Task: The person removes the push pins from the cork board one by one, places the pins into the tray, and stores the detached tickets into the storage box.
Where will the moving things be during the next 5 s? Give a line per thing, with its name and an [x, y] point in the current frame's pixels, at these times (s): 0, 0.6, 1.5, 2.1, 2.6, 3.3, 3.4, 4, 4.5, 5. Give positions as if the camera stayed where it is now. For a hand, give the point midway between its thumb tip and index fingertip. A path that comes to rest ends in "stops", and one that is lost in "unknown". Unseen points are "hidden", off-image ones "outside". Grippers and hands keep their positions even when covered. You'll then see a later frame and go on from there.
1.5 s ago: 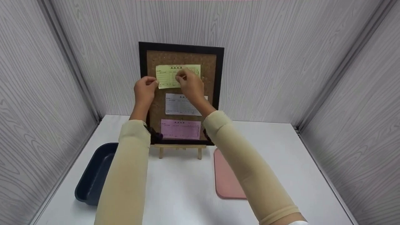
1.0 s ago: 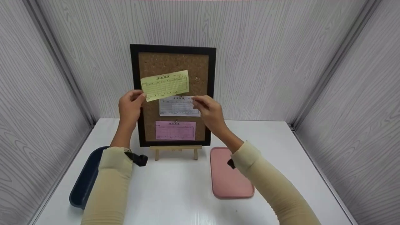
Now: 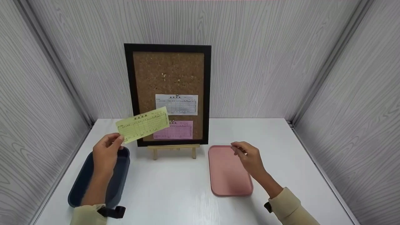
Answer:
yellow-green paper ticket: [143, 125] [122, 145] [100, 165] [102, 165] [104, 174] [106, 178] stops
small metallic push pin: [232, 146] [235, 160] [230, 176] [230, 179] [230, 181] stops
left hand: [120, 133] [100, 154] [80, 176] [84, 176] [88, 176] [88, 171] [91, 167] [128, 145] [146, 125] [151, 111]
right hand: [229, 144] [232, 158] [229, 172] [228, 175] [226, 176] [226, 169] [225, 167] [209, 145] [194, 123] [183, 102]

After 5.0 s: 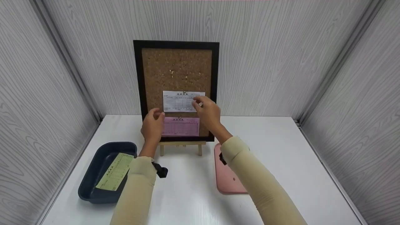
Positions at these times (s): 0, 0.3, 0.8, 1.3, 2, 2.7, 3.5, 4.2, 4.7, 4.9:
small metallic push pin: [184, 92] [184, 92] [185, 92] [184, 92] [184, 92] [184, 92] [184, 93] [184, 94] [182, 98] [184, 103]
left hand: [159, 108] [159, 105] [160, 104] [162, 104] [163, 104] [162, 103] [162, 100] [162, 100] [161, 102] [159, 104]
right hand: [190, 98] [187, 94] [183, 90] [182, 90] [182, 91] [182, 91] [181, 91] [181, 91] [180, 95] [181, 100]

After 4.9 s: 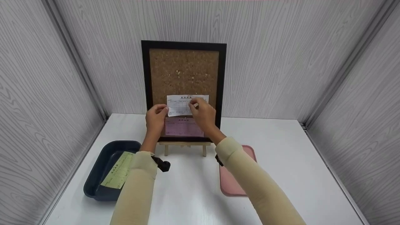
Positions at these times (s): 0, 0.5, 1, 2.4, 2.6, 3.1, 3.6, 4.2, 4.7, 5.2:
white paper ticket: [187, 106] [184, 109] [176, 121] [120, 154] [114, 158] [116, 167] [117, 171] [120, 171] stops
small metallic push pin: [189, 103] [200, 105] [222, 125] [245, 180] [245, 182] stops
left hand: [165, 104] [161, 110] [152, 123] [97, 160] [92, 164] [93, 167] [95, 170] [104, 167] [128, 153] [150, 138]
right hand: [187, 100] [198, 104] [220, 124] [242, 176] [243, 178] [244, 179] [245, 174] [237, 168] [223, 156] [211, 142]

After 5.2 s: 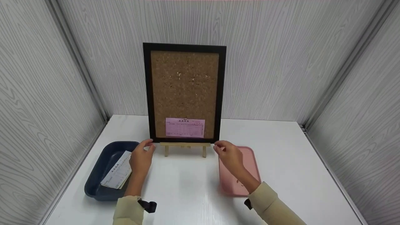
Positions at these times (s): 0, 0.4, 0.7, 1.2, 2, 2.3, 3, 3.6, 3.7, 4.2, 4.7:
small metallic push pin: [186, 118] [186, 118] [186, 118] [186, 118] [185, 119] [185, 119] [184, 120] [182, 127] [183, 127] [198, 129] [220, 139]
left hand: [151, 139] [159, 128] [160, 125] [165, 123] [165, 123] [165, 122] [164, 124] [164, 126] [164, 126] [163, 128] [159, 131]
right hand: [211, 143] [200, 132] [194, 127] [187, 121] [183, 118] [182, 117] [181, 118] [179, 125] [180, 125] [195, 128] [216, 138]

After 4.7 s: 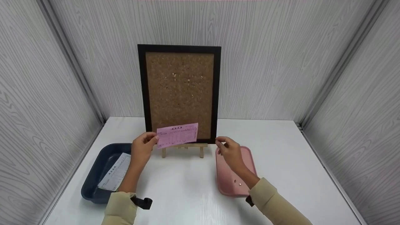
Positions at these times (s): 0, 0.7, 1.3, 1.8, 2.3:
pink paper ticket: [177, 135] [152, 144] [128, 155] [115, 162] [111, 164]
small metallic push pin: [216, 139] [235, 159] [237, 171] [239, 174] [238, 176]
left hand: [155, 132] [128, 144] [105, 158] [93, 166] [89, 169]
right hand: [213, 138] [231, 157] [234, 168] [236, 171] [237, 173]

